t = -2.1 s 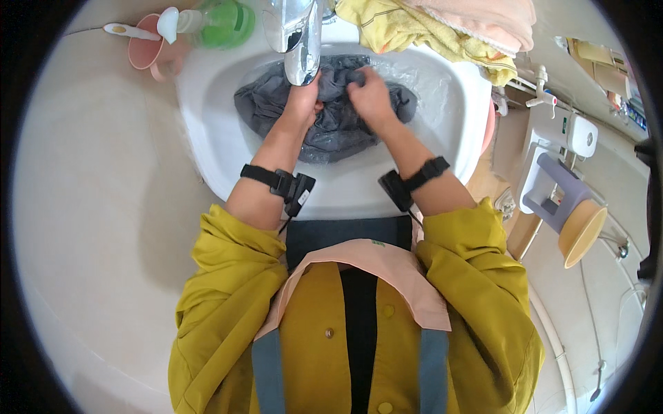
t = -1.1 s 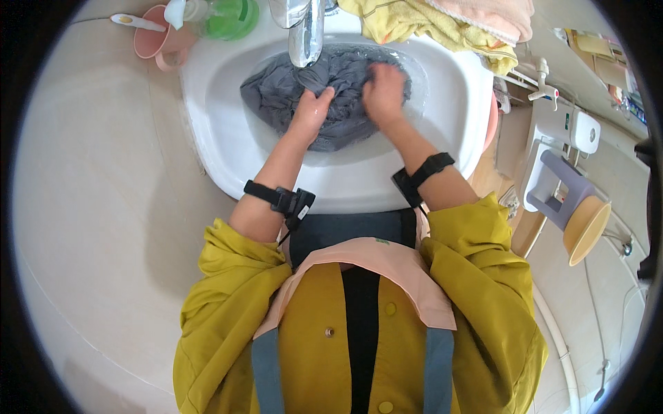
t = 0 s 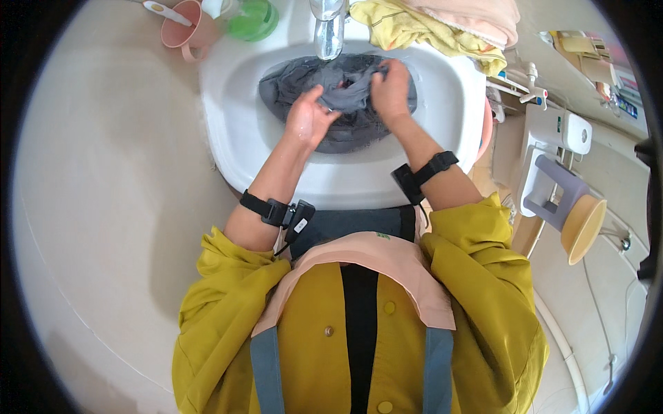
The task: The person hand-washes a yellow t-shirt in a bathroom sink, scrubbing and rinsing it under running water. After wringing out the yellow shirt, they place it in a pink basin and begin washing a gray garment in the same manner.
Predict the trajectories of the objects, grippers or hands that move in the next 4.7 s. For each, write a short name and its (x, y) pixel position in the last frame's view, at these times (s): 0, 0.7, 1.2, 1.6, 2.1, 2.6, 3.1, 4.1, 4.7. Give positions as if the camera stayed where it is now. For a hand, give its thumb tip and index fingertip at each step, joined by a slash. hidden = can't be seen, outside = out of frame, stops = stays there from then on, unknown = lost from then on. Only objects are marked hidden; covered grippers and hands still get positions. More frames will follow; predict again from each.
left hand: (314, 83)/(328, 81) (308, 89)/(331, 93) (325, 96)/(346, 93) (308, 88)/(348, 93) (313, 91)/(324, 88) (300, 85)/(322, 88) (322, 87)/(349, 87) (332, 88)/(353, 88) (309, 81)/(326, 82)
right hand: (377, 76)/(381, 65) (318, 125)/(319, 116) (327, 112)/(332, 102) (312, 147)/(318, 128) (376, 70)/(388, 62) (334, 104)/(340, 98) (334, 105)/(338, 95) (329, 127)/(332, 112) (376, 74)/(378, 62)

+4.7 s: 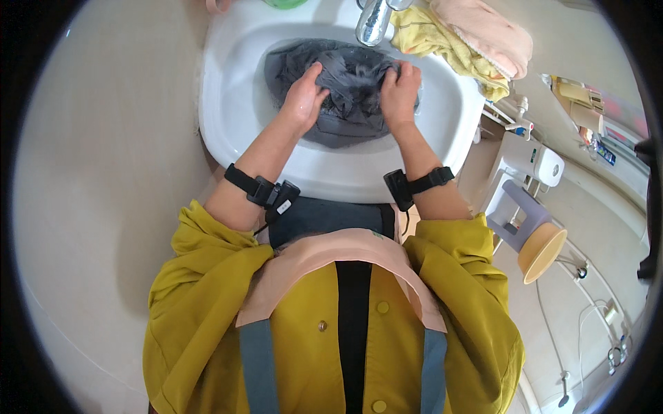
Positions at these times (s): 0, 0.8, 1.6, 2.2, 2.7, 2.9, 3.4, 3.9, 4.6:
left hand: (319, 63)/(332, 69) (335, 78)/(351, 84) (350, 85)/(368, 89) (343, 95)/(328, 86) (332, 75)/(328, 81) (332, 66)/(345, 82) (341, 77)/(355, 88) (337, 74)/(351, 78) (328, 74)/(335, 85)
right hand: (384, 74)/(390, 63) (335, 111)/(330, 110) (352, 101)/(356, 89) (366, 95)/(369, 81) (372, 89)/(369, 78) (349, 98)/(345, 90) (330, 95)/(338, 89) (369, 90)/(365, 76) (342, 100)/(346, 87)

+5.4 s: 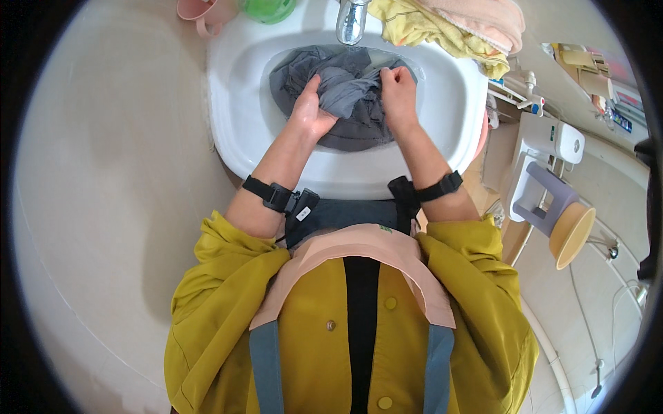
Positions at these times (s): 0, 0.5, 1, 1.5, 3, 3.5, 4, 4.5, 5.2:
left hand: (321, 75)/(342, 76) (330, 82)/(350, 91) (340, 79)/(349, 87) (346, 82)/(331, 78) (330, 71)/(347, 73) (329, 94)/(315, 91) (324, 73)/(339, 78) (297, 72)/(313, 78) (282, 66)/(296, 75)
right hand: (377, 73)/(380, 79) (334, 110)/(338, 103) (363, 77)/(364, 82) (369, 77)/(381, 67) (340, 80)/(349, 79) (364, 90)/(362, 80) (328, 99)/(327, 87) (369, 94)/(375, 87) (410, 87)/(420, 79)

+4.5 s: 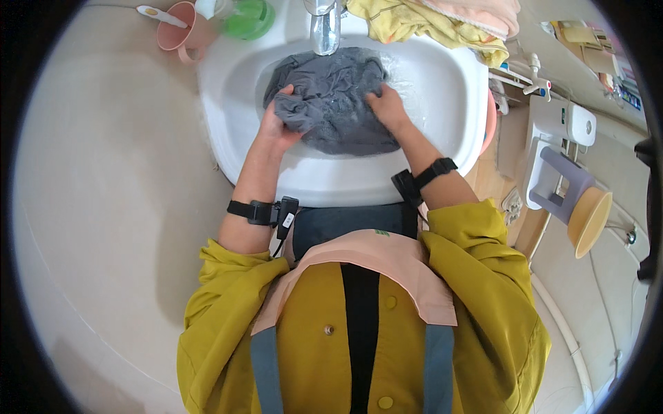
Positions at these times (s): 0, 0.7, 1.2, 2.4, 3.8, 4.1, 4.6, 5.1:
gray garment: (334, 101) (339, 98) (338, 93) (336, 92) (346, 92) (350, 86) stops
left hand: (287, 84)/(305, 87) (270, 81)/(288, 86) (311, 105)/(316, 123) (319, 113)/(321, 118) (344, 92)/(322, 89) (341, 73)/(332, 74) (345, 75)/(336, 77) (317, 73)/(325, 81)
right hand: (366, 95)/(373, 87) (407, 84)/(417, 73) (383, 108)/(392, 97) (357, 120)/(368, 109) (358, 81)/(369, 78) (369, 66)/(367, 73) (352, 65)/(351, 73) (334, 74)/(334, 82)

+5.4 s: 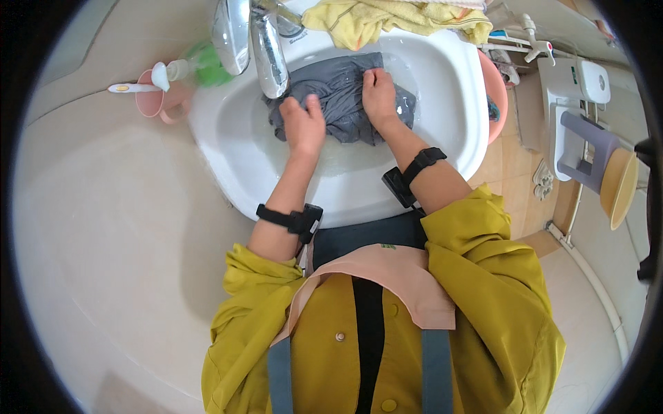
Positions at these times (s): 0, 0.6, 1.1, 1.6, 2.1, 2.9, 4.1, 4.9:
gray garment: (341, 99) (335, 102) (338, 105) (331, 103) (333, 106) (329, 116) (312, 169) (315, 158)
left hand: (312, 96)/(300, 106) (323, 89)/(310, 98) (307, 100)/(325, 100) (318, 129)/(309, 133) (309, 117)/(331, 119) (290, 114)/(311, 113) (294, 123)/(354, 132) (316, 130)/(350, 109)
right hand: (364, 73)/(366, 77) (350, 82)/(345, 86) (320, 95)/(329, 107) (380, 92)/(388, 80) (318, 154)/(323, 143) (326, 141)/(325, 126) (330, 128)/(312, 110) (338, 114)/(325, 80)

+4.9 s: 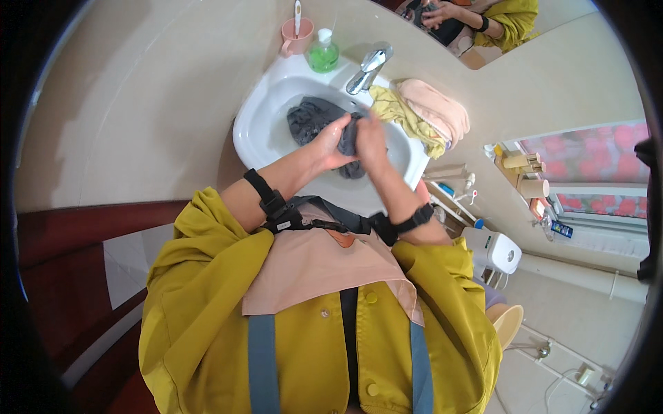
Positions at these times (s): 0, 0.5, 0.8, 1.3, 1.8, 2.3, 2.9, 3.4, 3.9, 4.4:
left hand: (350, 117)/(366, 123) (350, 115)/(360, 119) (348, 108)/(358, 115) (349, 114)/(365, 121) (343, 111)/(360, 113) (338, 107)/(357, 119) (331, 107)/(351, 131) (342, 112)/(361, 118) (341, 116)/(348, 122) (297, 152)/(298, 156)
right hand: (360, 122)/(364, 110) (351, 122)/(363, 111) (342, 120)/(352, 109) (360, 108)/(369, 103) (361, 107)/(364, 109) (337, 124)/(344, 108) (352, 115)/(351, 106) (340, 131)/(347, 116) (358, 119)/(364, 109) (334, 170)/(342, 157)

